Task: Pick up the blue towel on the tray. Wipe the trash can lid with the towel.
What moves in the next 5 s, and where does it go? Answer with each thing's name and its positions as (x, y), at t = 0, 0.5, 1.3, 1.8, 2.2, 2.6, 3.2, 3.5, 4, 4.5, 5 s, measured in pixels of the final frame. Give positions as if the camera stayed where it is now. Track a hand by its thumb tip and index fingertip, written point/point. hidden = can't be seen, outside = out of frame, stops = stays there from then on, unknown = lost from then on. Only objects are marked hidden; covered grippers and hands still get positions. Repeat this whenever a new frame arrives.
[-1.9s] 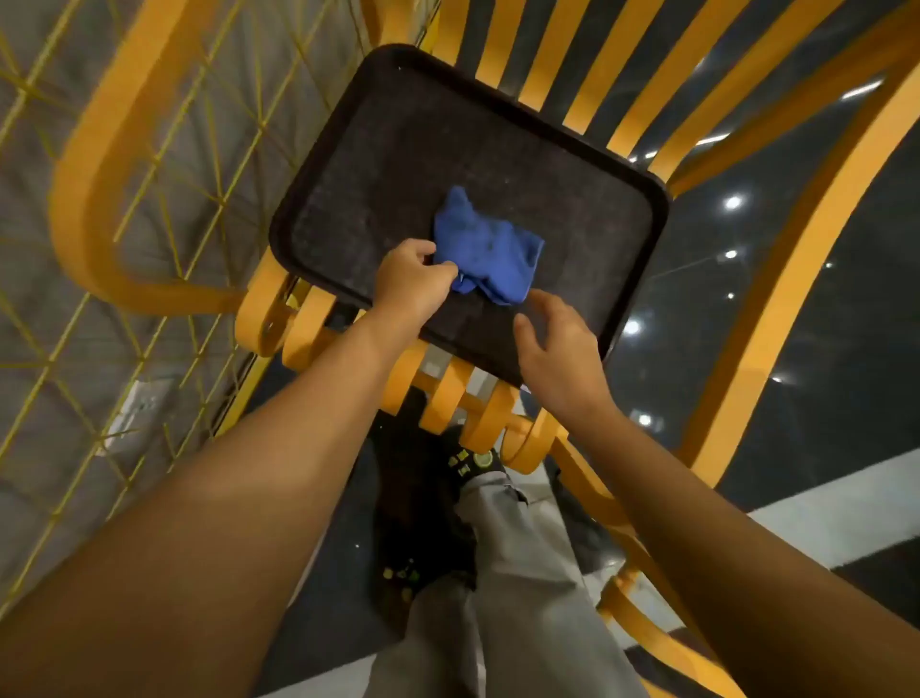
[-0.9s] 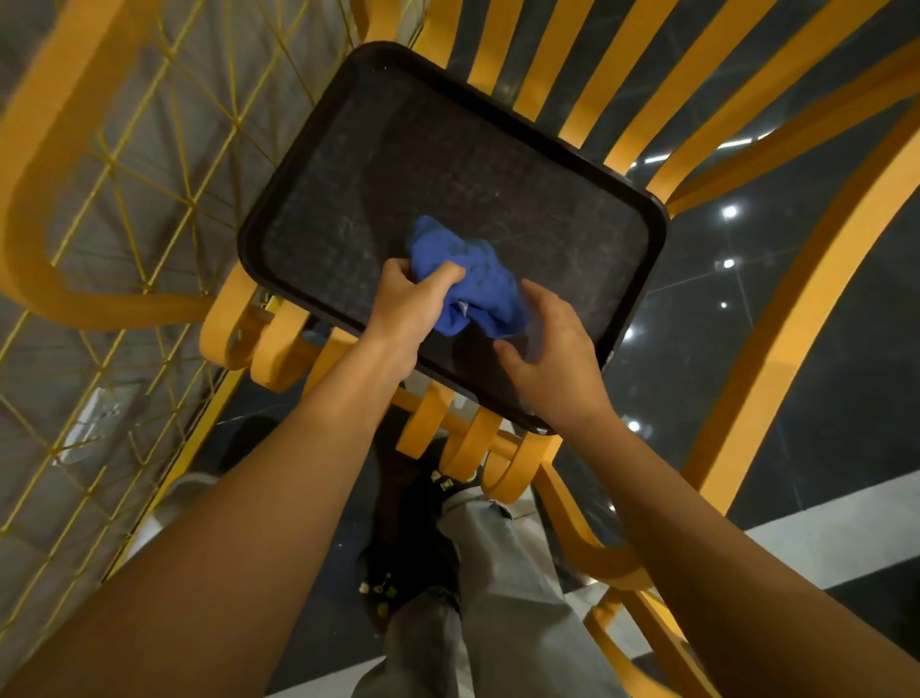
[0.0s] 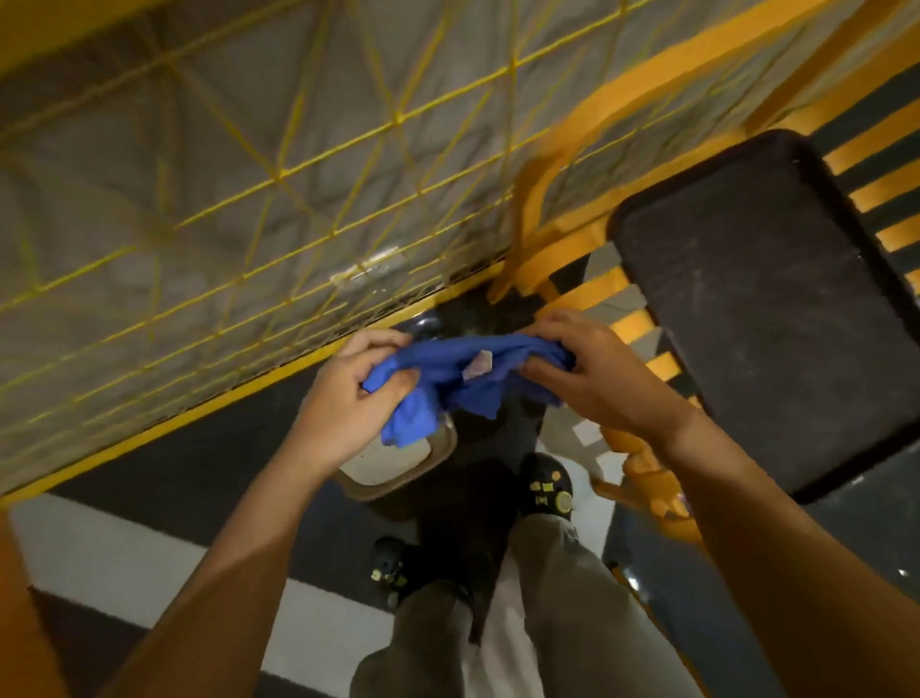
blue towel: (457, 374) (299, 456) (318, 629) outside outside (375, 606) (401, 493) (428, 430) (389, 401) (391, 409) (386, 421)
left hand: (423, 368)/(431, 363) (295, 471)/(278, 435) (289, 621)/(258, 639) (270, 632)/(283, 611) (317, 677)/(370, 628) (361, 592)/(360, 548) (370, 482)/(387, 461) (358, 461)/(348, 434) (346, 459)/(303, 423) (358, 459)/(313, 417) (361, 456)/(315, 415)
right hand: (512, 356)/(505, 348) (347, 441)/(342, 428) (365, 577)/(354, 552) outside/(343, 654) outside/(306, 671) (377, 564)/(394, 519) (384, 489)/(389, 462) (420, 429)/(416, 394) (388, 390)/(378, 361) (395, 413)/(380, 387) (391, 426)/(375, 399)

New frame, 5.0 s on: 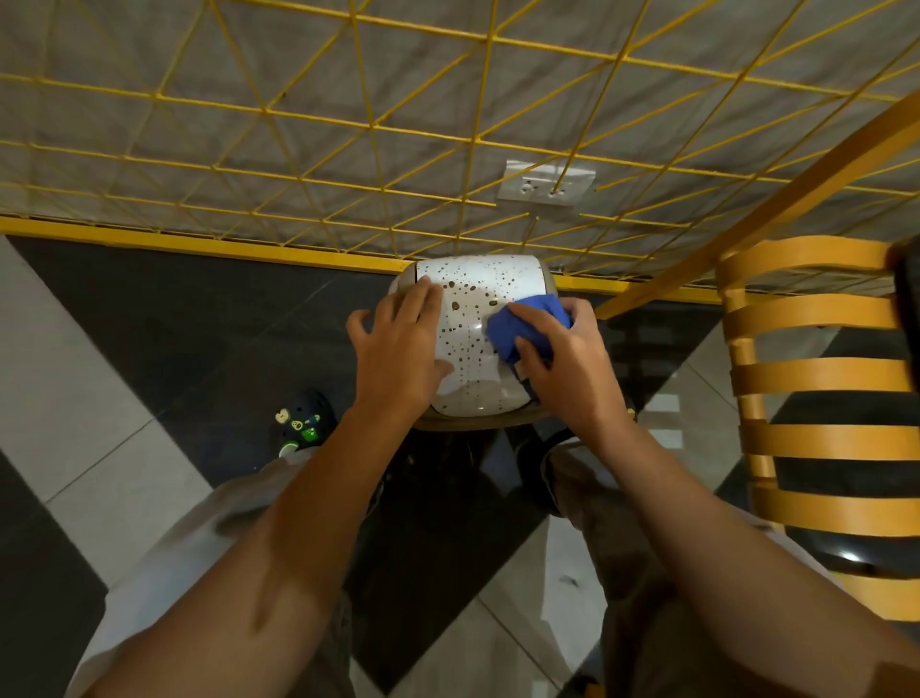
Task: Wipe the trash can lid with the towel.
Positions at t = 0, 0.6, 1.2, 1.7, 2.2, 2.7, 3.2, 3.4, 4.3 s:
blue towel: (525, 327) (543, 310) (539, 325) (540, 331) (524, 331) (523, 361) (461, 334) (437, 312) (501, 291)
left hand: (453, 359)/(436, 274) (440, 364)/(433, 276) (438, 364)/(430, 275) (438, 359)/(430, 270) (438, 359)/(430, 270) (467, 302)/(427, 244) (464, 289)/(496, 318) (452, 297)/(421, 268) (515, 278)/(500, 243)
right hand: (521, 339)/(518, 297) (540, 308)/(542, 271) (532, 327)/(533, 292) (538, 324)/(541, 291) (522, 344)/(521, 307) (531, 343)/(512, 347) (486, 308)/(493, 308) (521, 340)/(533, 299) (514, 382)/(526, 320)

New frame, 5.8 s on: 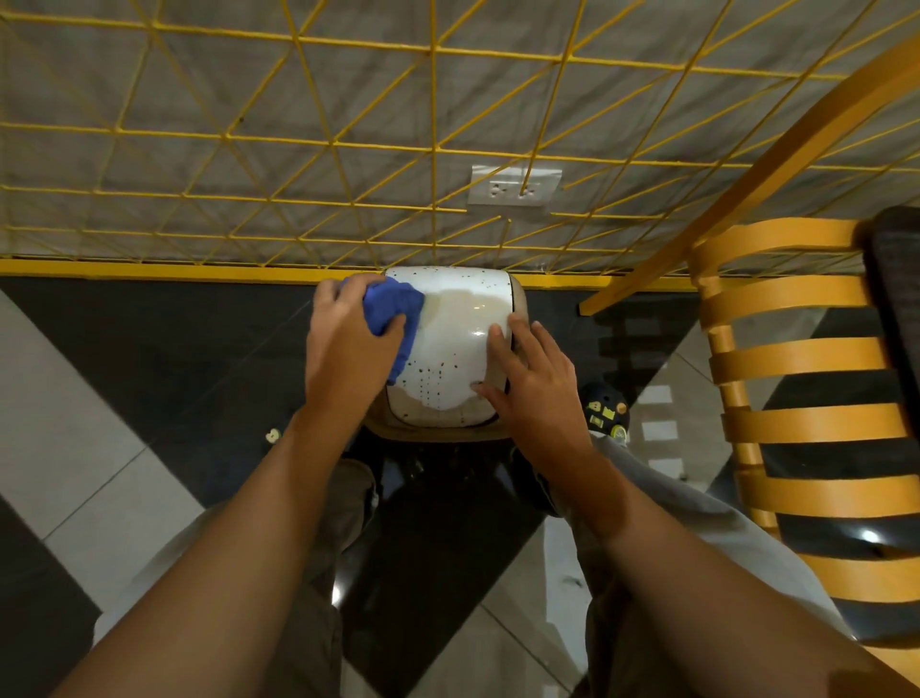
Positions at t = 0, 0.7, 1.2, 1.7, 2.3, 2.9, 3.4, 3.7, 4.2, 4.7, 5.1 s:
blue towel: (391, 319) (383, 329) (382, 313) (388, 302) (413, 335) (380, 340) (443, 354) (457, 382) (458, 368) (423, 373) (485, 384)
left hand: (394, 308)/(379, 272) (385, 316)/(367, 284) (389, 297)/(368, 263) (392, 286)/(370, 254) (416, 325)/(392, 289) (384, 331)/(364, 299) (447, 372)/(448, 329) (454, 402)/(458, 368) (459, 396)/(458, 361) (421, 356)/(413, 315) (456, 359)/(467, 330)
right hand: (478, 389)/(494, 330) (491, 363)/(482, 310) (491, 365)/(478, 306) (494, 365)/(477, 310) (500, 364)/(479, 309) (495, 366)/(476, 310) (493, 361)/(479, 311) (491, 362)/(479, 313) (490, 360)/(480, 312) (512, 333)/(508, 298) (459, 346)/(436, 345)

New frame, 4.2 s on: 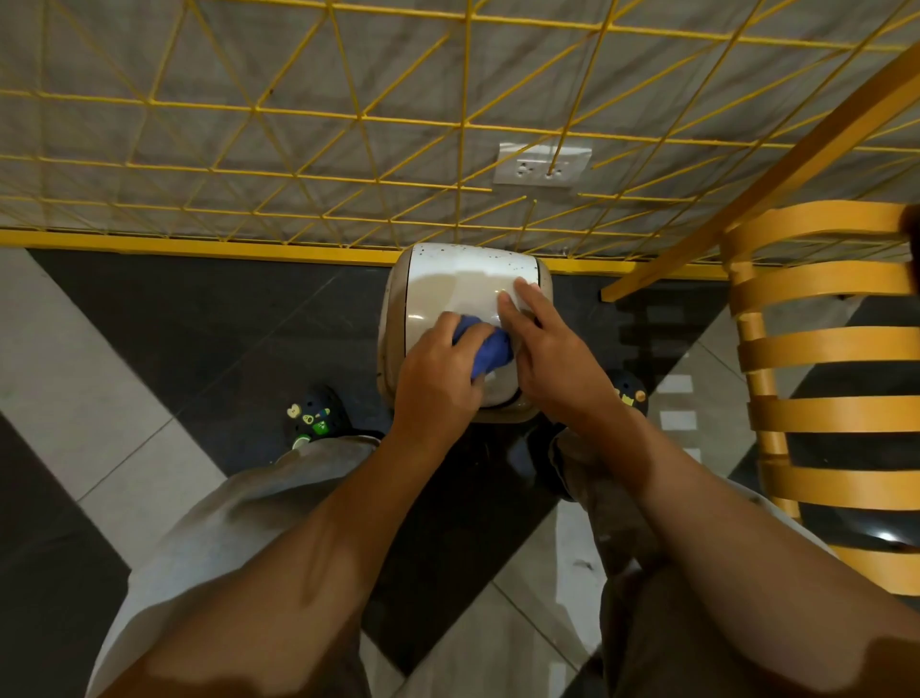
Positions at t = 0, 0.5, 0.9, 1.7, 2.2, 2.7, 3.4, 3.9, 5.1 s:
blue towel: (482, 347) (447, 350) (511, 360) (478, 359) (432, 375) (422, 364) (442, 351) (455, 347) (498, 445)
left hand: (482, 375)/(482, 340) (446, 332)/(439, 291) (483, 335)/(496, 306) (426, 310)/(431, 262) (414, 299)/(431, 259) (412, 300)/(430, 261) (412, 302)/(431, 261) (412, 302)/(431, 261) (477, 330)/(476, 257)
right hand: (514, 340)/(505, 292) (538, 312)/(534, 277) (488, 321)/(463, 321) (469, 369)/(455, 328) (439, 392)/(429, 355) (430, 381)/(422, 344) (446, 373)/(443, 331) (461, 369)/(456, 326) (490, 432)/(506, 423)

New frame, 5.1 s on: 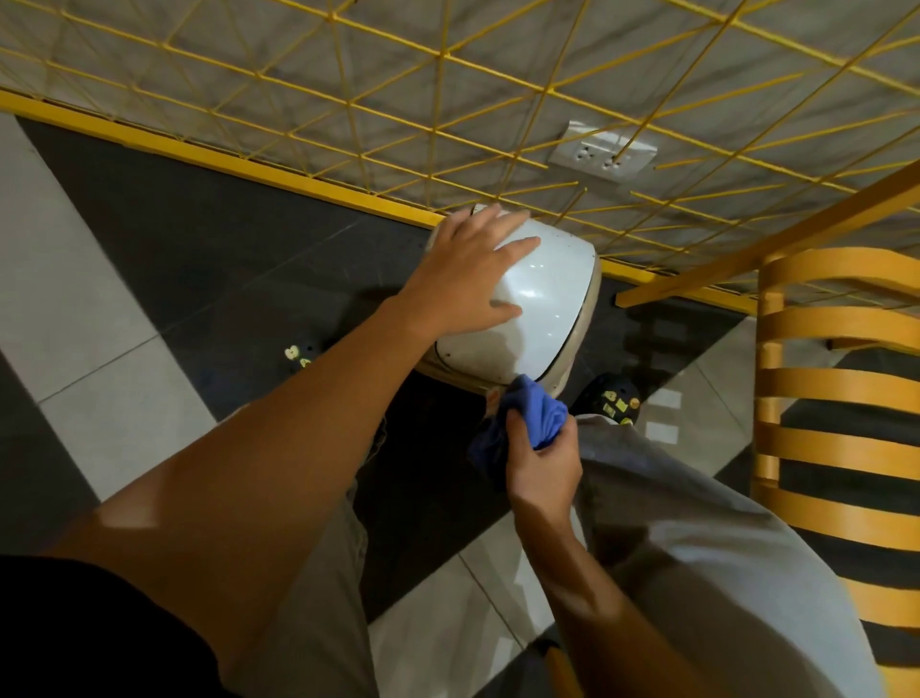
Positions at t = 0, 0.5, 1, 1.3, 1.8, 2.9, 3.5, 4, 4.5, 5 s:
blue towel: (520, 423) (501, 391) (477, 386) (518, 395) (468, 381) (510, 374) (471, 374) (482, 367) (480, 359) (522, 369)
left hand: (522, 305)/(537, 231) (519, 325)/(540, 235) stops
right hand: (515, 409)/(532, 403) (496, 385)/(503, 385) (478, 375)/(486, 379) (522, 386)/(536, 394) (468, 374)/(466, 387) (520, 373)/(522, 386) (469, 360)/(467, 356) (477, 349)/(473, 343) (425, 357)/(424, 348) (527, 365)/(524, 356)

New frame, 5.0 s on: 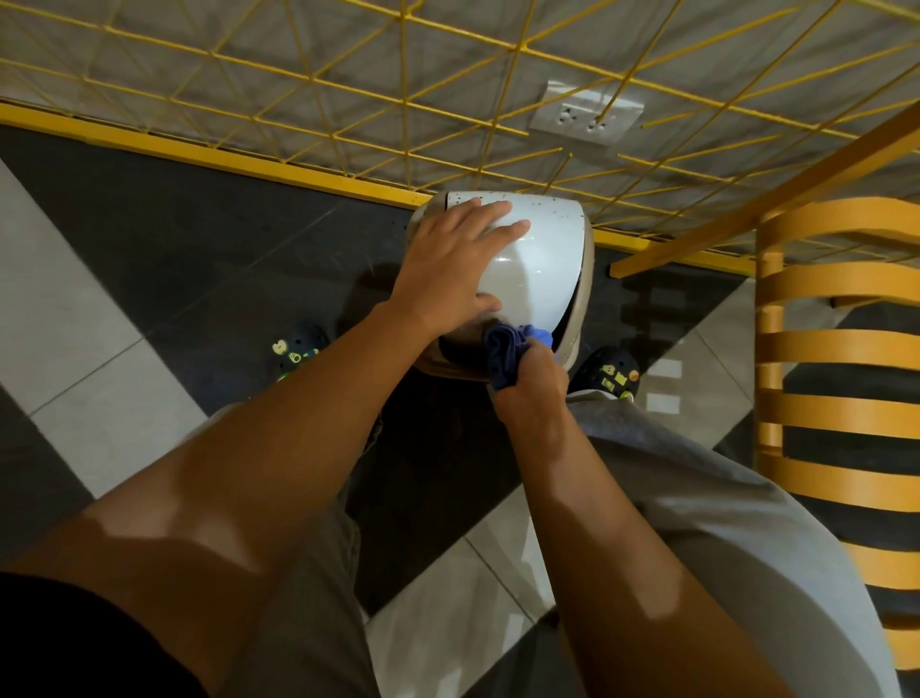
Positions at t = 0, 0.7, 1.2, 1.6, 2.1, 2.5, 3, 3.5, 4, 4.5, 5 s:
blue towel: (512, 350) (555, 408) (524, 332) (399, 366) (469, 326) (473, 339) (434, 362) (444, 364) (497, 376) (519, 374) (515, 377)
left hand: (501, 300)/(523, 214) (493, 304)/(523, 205) (555, 337)/(515, 307) (412, 361)/(359, 337) (491, 356)/(459, 312) (490, 361)/(464, 326) (445, 375)/(423, 355) (453, 374)/(426, 354) (504, 389)/(486, 365) (523, 391)/(508, 359) (514, 389)/(503, 368)
right hand: (517, 345)/(513, 335) (557, 401)/(567, 382) (554, 336)/(506, 324) (524, 308)/(530, 257) (505, 299)/(512, 217) (507, 298)/(513, 213) (507, 295)/(513, 212) (507, 296)/(513, 213) (507, 297)/(513, 214) stops

